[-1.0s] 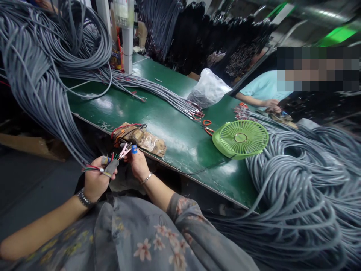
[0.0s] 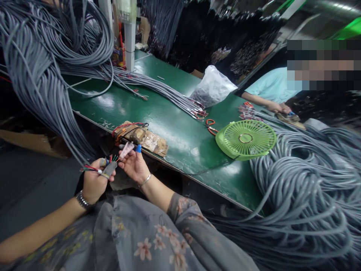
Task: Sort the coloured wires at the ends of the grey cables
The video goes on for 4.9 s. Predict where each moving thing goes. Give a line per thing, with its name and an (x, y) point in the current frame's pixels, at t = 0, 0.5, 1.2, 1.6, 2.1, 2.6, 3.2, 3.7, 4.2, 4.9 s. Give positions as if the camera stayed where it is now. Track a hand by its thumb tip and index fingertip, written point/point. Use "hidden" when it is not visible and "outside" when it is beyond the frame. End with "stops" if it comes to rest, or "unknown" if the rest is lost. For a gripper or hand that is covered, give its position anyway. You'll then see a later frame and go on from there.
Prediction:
grey cable with coloured wire ends: (107, 165) (115, 172) (119, 178) (119, 176) (115, 174) (116, 173) (118, 177) (114, 171) (110, 166) (114, 164)
left hand: (117, 165)/(112, 168) (125, 172)/(126, 173) (128, 183)/(123, 185) (128, 182)/(124, 185) (124, 175)/(120, 180) (125, 175)/(121, 179) (124, 181)/(123, 183) (123, 176)/(116, 181) (117, 169)/(114, 173) (120, 168)/(116, 170)
right hand: (135, 141)/(123, 149) (127, 167)/(127, 165) (124, 173)/(126, 172) (120, 174)/(125, 172) (121, 173)/(126, 172) (120, 168)/(126, 171) (121, 169)/(126, 170) (127, 159)/(129, 165) (127, 139)/(118, 151) (130, 135)/(122, 148)

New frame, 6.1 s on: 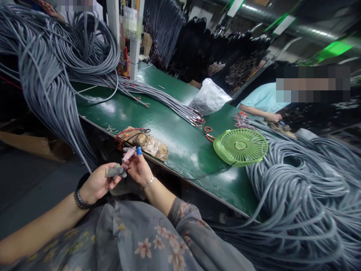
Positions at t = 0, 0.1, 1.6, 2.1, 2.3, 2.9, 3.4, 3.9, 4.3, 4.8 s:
left hand: (125, 172)/(121, 174) (124, 172)/(119, 175) (125, 172)/(118, 177) (126, 170)/(120, 174) (126, 170)/(120, 174) (122, 171)/(119, 172) (124, 173)/(118, 176) (130, 181)/(124, 184) (125, 172)/(121, 174) (126, 174)/(121, 179)
right hand: (134, 142)/(125, 151) (133, 142)/(125, 151) (132, 144)/(125, 151) (134, 142)/(125, 152) (133, 141)/(127, 151) (131, 144)/(125, 150) (131, 151)/(123, 162) (121, 172)/(125, 172) (122, 169)/(127, 171) (118, 168)/(125, 169)

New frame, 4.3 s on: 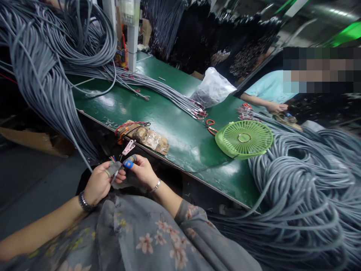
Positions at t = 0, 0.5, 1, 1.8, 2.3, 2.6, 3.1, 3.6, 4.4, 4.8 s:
right hand: (122, 163)/(127, 165) (117, 162)/(126, 163) (120, 160)/(125, 164) (117, 162)/(127, 164) (116, 160)/(125, 163) (116, 162)/(126, 165) (117, 163)/(128, 166) (116, 160)/(124, 164) (128, 142)/(126, 152) (132, 137)/(124, 147)

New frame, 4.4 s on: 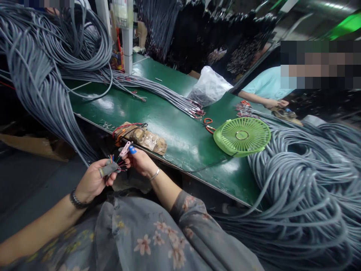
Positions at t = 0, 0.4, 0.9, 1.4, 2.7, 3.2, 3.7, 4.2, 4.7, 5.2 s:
right hand: (126, 144)/(124, 154) (130, 139)/(122, 150) (132, 138)/(123, 150) (130, 140)/(125, 151) (129, 138)/(123, 146) (130, 139)/(125, 149) (128, 140)/(124, 147) (129, 139)/(123, 150) (128, 140)/(123, 147) (127, 141)/(124, 151)

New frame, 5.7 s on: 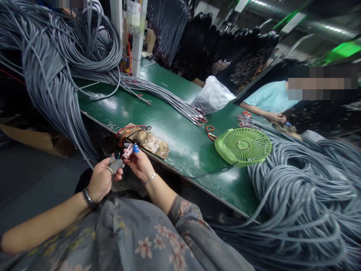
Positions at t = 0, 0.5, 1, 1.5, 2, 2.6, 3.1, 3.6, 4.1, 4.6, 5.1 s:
grey cable with coloured wire ends: (115, 162) (111, 161) (112, 161) (114, 162) (114, 166) (112, 166) (118, 171) (114, 166) (112, 159) (117, 161) (114, 159)
right hand: (131, 141)/(126, 149) (131, 141)/(127, 149) (132, 141)/(127, 150) (133, 140)/(125, 147) (119, 162)/(122, 163) (127, 162)/(127, 161) (119, 167)/(125, 168) (121, 163)/(128, 166) (132, 144)/(129, 154) (135, 138)/(125, 149) (129, 141)/(124, 148)

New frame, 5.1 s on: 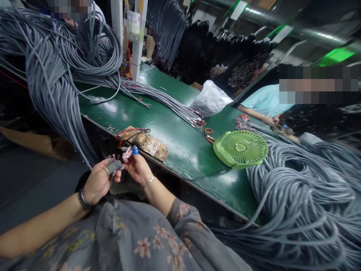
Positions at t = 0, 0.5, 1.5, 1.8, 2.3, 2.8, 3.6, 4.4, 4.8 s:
grey cable with coloured wire ends: (113, 162) (114, 164) (96, 165) hidden hidden hidden hidden hidden hidden
bundle of grey cables: (165, 100) (165, 100) (165, 100) (165, 100) (165, 100) (174, 102) (170, 109) (162, 126) (159, 131)
left hand: (123, 164)/(119, 166) (124, 165)/(120, 168) (105, 151)/(102, 154) (98, 130)/(97, 131) (117, 118)/(117, 116) (107, 121)/(110, 119) (114, 122)/(118, 122) (117, 120)/(120, 118) (117, 120)/(119, 119)
right hand: (129, 143)/(124, 151) (133, 143)/(127, 153) (162, 129)/(162, 133) (165, 134)/(163, 136) (155, 134)/(153, 132) (170, 97)/(172, 93) (167, 103)/(166, 107) (160, 120)/(160, 124) (157, 125)/(158, 129)

